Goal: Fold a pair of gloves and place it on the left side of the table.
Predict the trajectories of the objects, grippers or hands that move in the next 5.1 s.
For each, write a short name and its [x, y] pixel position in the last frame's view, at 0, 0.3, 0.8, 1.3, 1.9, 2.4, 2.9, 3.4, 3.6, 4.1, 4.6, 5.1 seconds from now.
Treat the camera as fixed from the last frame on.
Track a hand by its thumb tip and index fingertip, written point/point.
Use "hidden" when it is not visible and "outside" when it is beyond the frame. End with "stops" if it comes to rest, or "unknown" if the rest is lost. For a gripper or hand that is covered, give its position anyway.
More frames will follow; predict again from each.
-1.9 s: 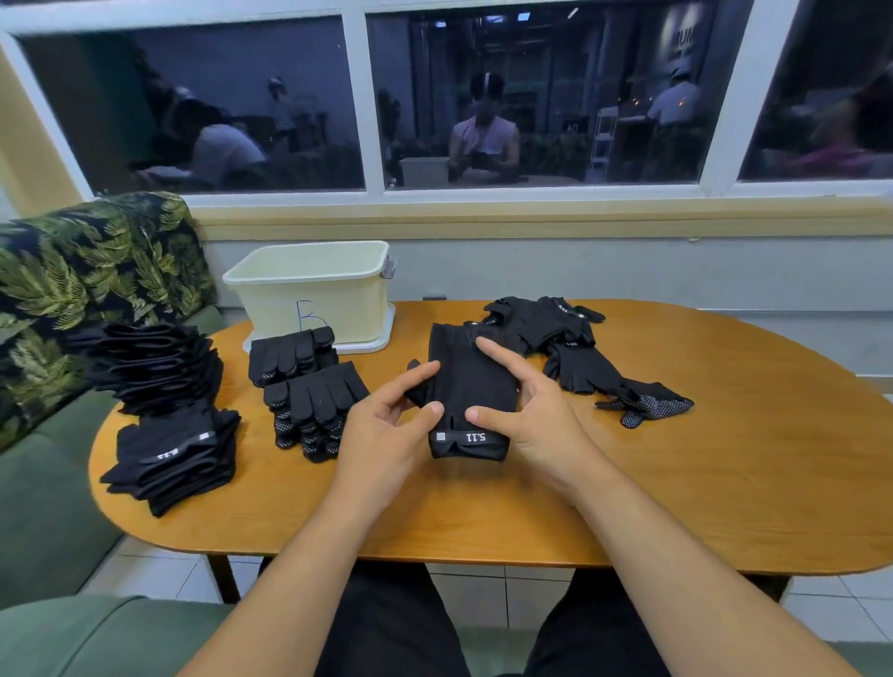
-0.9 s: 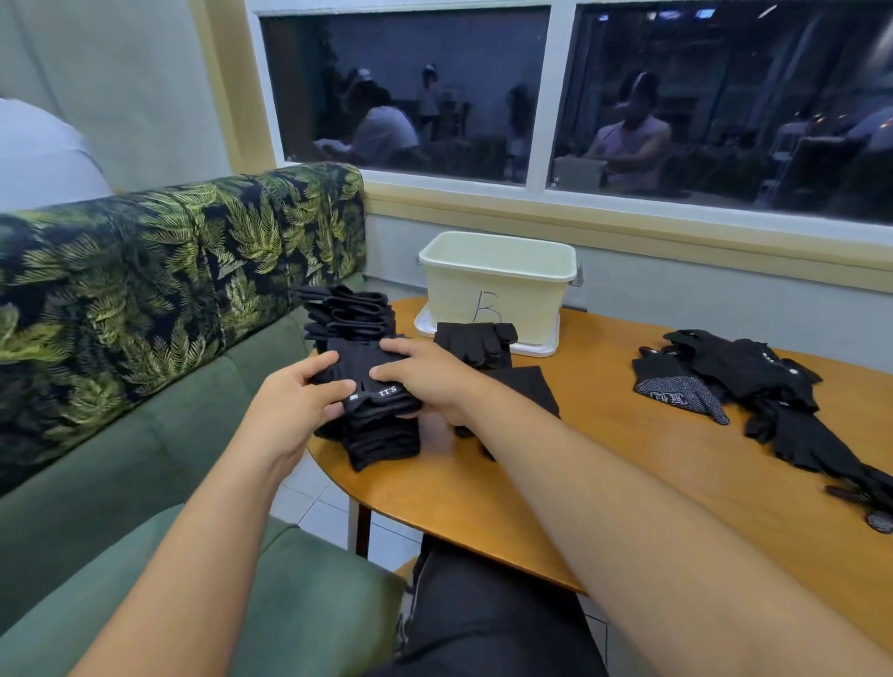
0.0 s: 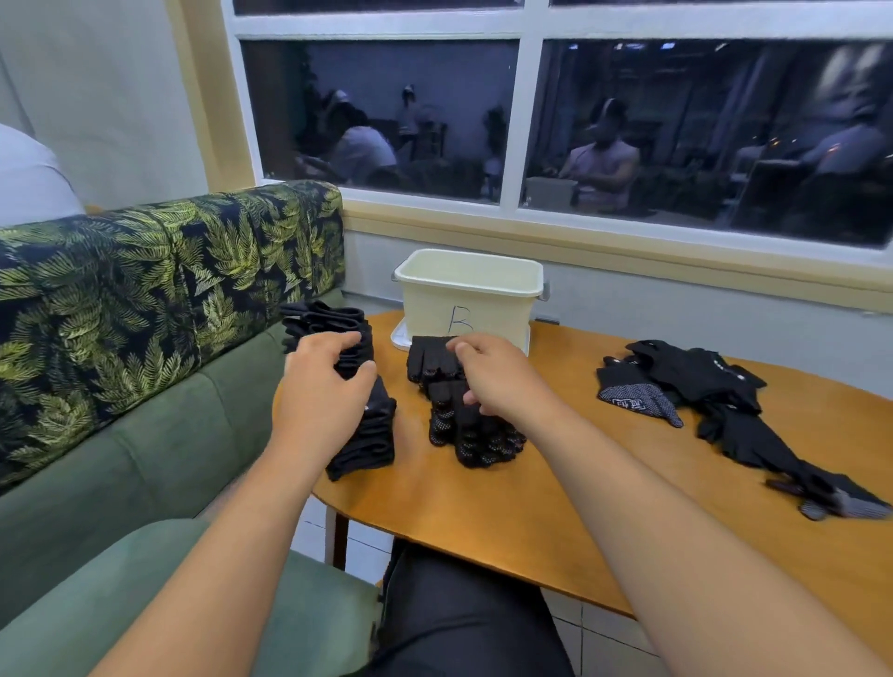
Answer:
black fingerless glove: [700, 375] [700, 375] [700, 375] [700, 375] [700, 375] [714, 377] [762, 394] [679, 437] [662, 456] [678, 475] [674, 466] [679, 519]
black fingerless glove with 5.11 strap: [746, 436] [746, 436] [746, 436] [746, 436] [746, 436] [746, 436] [746, 436] [746, 436] [746, 436] [731, 420] [765, 423] [732, 442]
left hand: [370, 359]/[360, 331] [506, 372]/[512, 355] [649, 424]/[640, 400] [714, 395]/[709, 370] [682, 366]/[697, 343] [705, 381]/[703, 383] [728, 370]/[731, 378] [664, 378]/[666, 397] [656, 388]/[653, 406] [695, 427]/[682, 421] [701, 485]/[714, 446] [707, 554]/[753, 538]
right hand: [469, 341]/[447, 342] [591, 365]/[563, 363] [728, 435]/[711, 413] [729, 428]/[719, 416] [734, 416]/[721, 416] [735, 421]/[725, 420] [755, 397]/[829, 352] [709, 407]/[707, 393] [746, 406]/[743, 394] [718, 429]/[730, 407] [790, 401]/[778, 389] [772, 438]/[754, 422]

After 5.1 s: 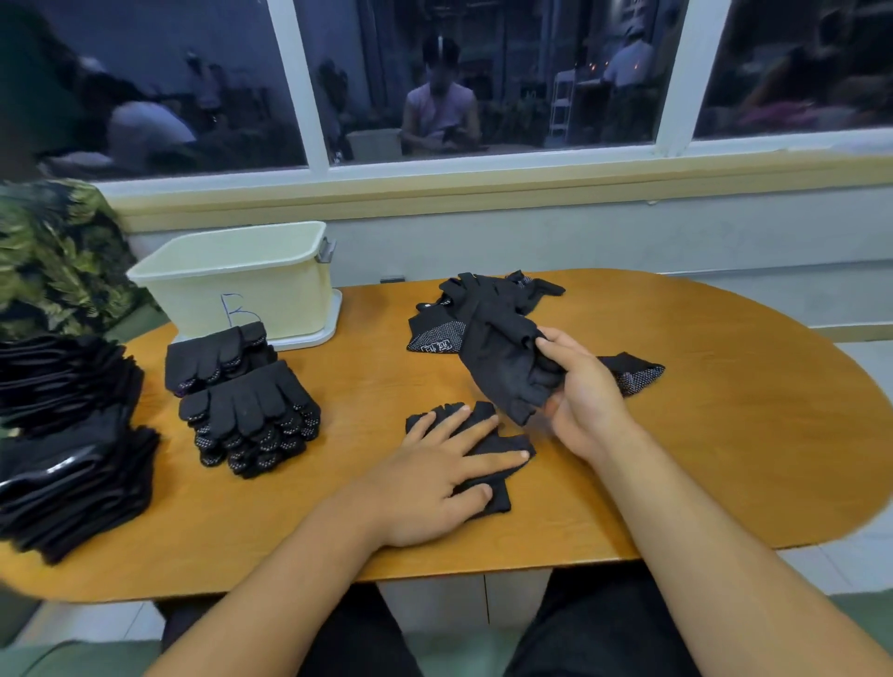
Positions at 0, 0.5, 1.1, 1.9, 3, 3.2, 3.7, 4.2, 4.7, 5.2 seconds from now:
black fingerless glove: [472, 454] [474, 532] stops
black fingerless glove with 5.11 strap: [508, 360] [491, 388] [490, 384] [483, 379] [470, 479] [475, 481] [467, 463] [467, 457] [467, 460] [474, 450]
left hand: [493, 481]/[530, 450] [465, 346]/[465, 339] [490, 312]/[476, 327] [476, 351]/[462, 346] [428, 490]/[433, 425] [432, 495]/[458, 443] [447, 489]/[455, 443] [454, 480]/[427, 412] [453, 486]/[431, 407] [449, 447]/[457, 424]
right hand: [540, 345]/[522, 334] [523, 360]/[497, 353] [523, 350]/[510, 347] [481, 402]/[486, 366] [523, 470]/[467, 447] [534, 458]/[478, 430] [487, 473]/[480, 457] [492, 444]/[477, 438] [484, 467]/[465, 451] [497, 459]/[466, 457]

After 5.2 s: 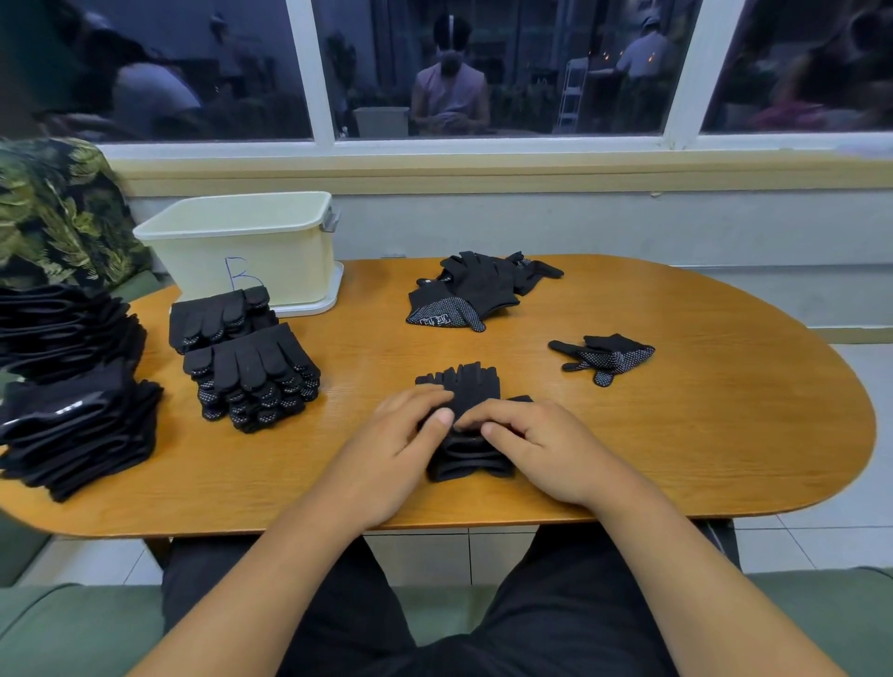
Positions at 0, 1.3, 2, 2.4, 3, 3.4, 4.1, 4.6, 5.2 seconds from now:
black fingerless glove: [466, 465] [466, 465] [466, 465] [466, 465] [466, 465] [480, 433] [407, 423] [43, 388] [21, 392]
black fingerless glove with 5.11 strap: [467, 398] [460, 415] [463, 410] [461, 410] [471, 408] [478, 391] [412, 379] [70, 338] [30, 369]
left hand: [443, 409]/[451, 389] [415, 448]/[433, 415] [447, 465]/[451, 431] [424, 442]/[429, 426] [455, 383]/[434, 395] [456, 359]/[443, 365] [399, 406]/[379, 332] [73, 386]/outside [19, 386]/outside
right hand: [488, 423]/[458, 421] [498, 408]/[478, 396] [500, 441]/[483, 428] [481, 463]/[468, 441] [475, 459]/[468, 441] [504, 400]/[511, 353] [453, 374]/[436, 322] [129, 350]/[118, 275] [73, 361]/[78, 335]

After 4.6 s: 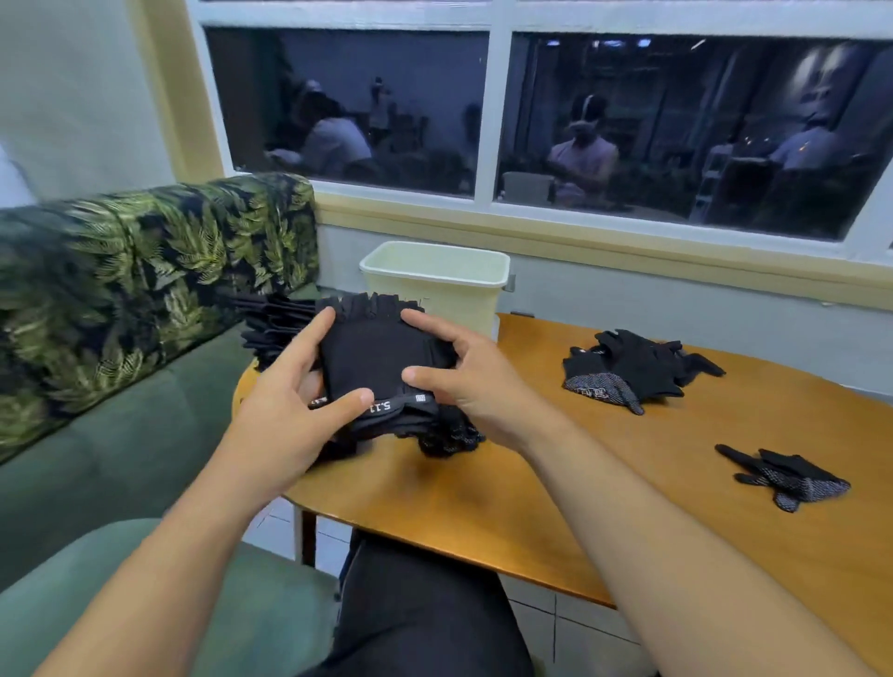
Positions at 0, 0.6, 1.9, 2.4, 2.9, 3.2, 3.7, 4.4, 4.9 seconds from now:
black fingerless glove: [380, 398] [301, 382] [312, 388] hidden hidden hidden hidden hidden hidden
black fingerless glove with 5.11 strap: [374, 357] [297, 363] [314, 373] hidden hidden hidden hidden hidden hidden
black dotted-palm glove: [599, 380] [599, 380] [599, 380] [599, 380] [599, 380] [605, 388] [625, 388] [604, 427] [612, 429]
left hand: [367, 394]/[332, 310] [293, 375]/[266, 349] [613, 415]/[604, 395] [631, 405]/[624, 382] [586, 384]/[569, 352] [595, 388]/[589, 368] [635, 370]/[630, 363] [581, 395]/[597, 393] [583, 398]/[591, 397]
right hand: [403, 374]/[403, 314] [325, 364]/[325, 343] [652, 415]/[636, 393] [669, 409]/[648, 402] [665, 411]/[642, 392] [659, 412]/[639, 392] [634, 400]/[626, 383] [663, 411]/[640, 406] [667, 405]/[653, 404]

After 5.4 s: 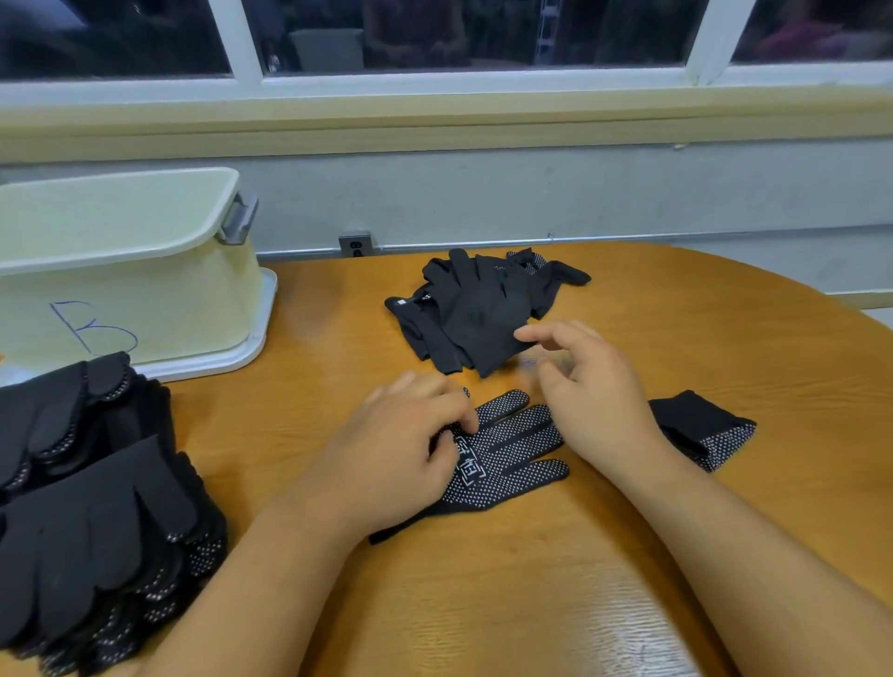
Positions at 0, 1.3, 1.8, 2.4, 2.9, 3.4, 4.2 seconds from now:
black dotted-palm glove: hidden [481, 279] [481, 279] [459, 280] [521, 212] [498, 242] [483, 336]
black full-finger glove: [481, 310] [557, 313] [606, 343] stops
left hand: [449, 431]/[475, 427] [471, 419]/[462, 409] [468, 416]/[458, 409] [469, 412]/[459, 400] [471, 413]/[463, 403] [483, 427]/[457, 408] [435, 559]/[419, 514]
right hand: [547, 358]/[519, 330] [545, 365]/[532, 315] [546, 321]/[546, 296] [461, 283]/[474, 276] [545, 174]/[545, 109] [521, 201]/[503, 146] [495, 283]/[480, 247]

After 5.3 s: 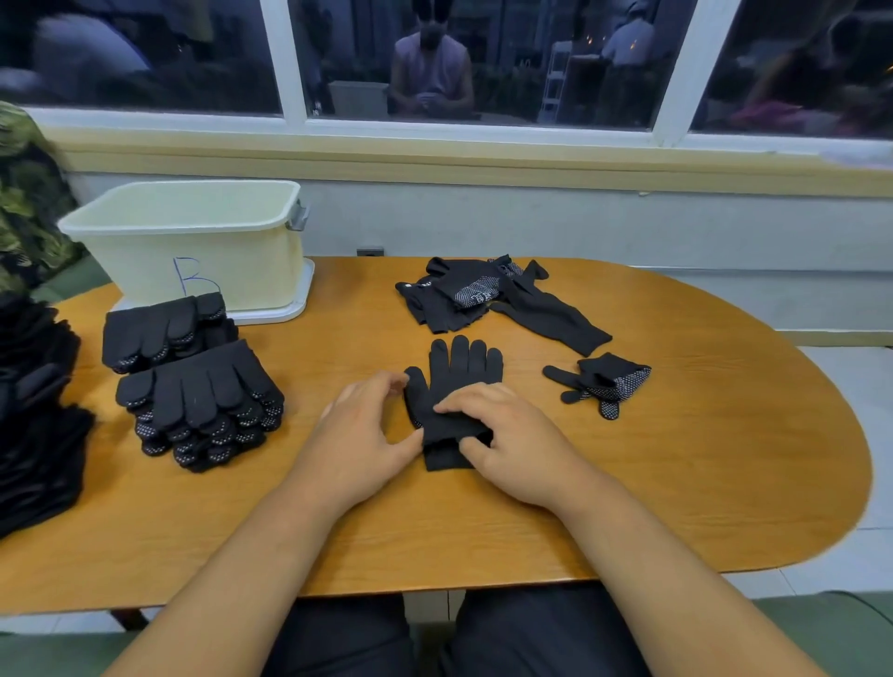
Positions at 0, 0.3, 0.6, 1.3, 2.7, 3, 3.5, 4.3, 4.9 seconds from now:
black dotted-palm glove: [455, 391] [459, 389] [460, 393] [456, 412] [464, 412] [465, 412] [474, 415] [478, 413] [467, 415]
left hand: [428, 424]/[409, 377] [429, 423]/[421, 379] [425, 425]/[425, 395] [451, 444]/[431, 429] [440, 450]/[439, 418] [440, 453]/[438, 430] [447, 413]/[462, 417] [454, 429]/[479, 414] [469, 463]/[461, 460]
right hand: [464, 436]/[434, 405] [475, 423]/[439, 403] [470, 433]/[437, 412] [451, 399]/[436, 362] [478, 440]/[471, 443] [477, 437]/[469, 441] [495, 416]/[484, 403] [492, 422]/[489, 391] [480, 449]/[475, 441]

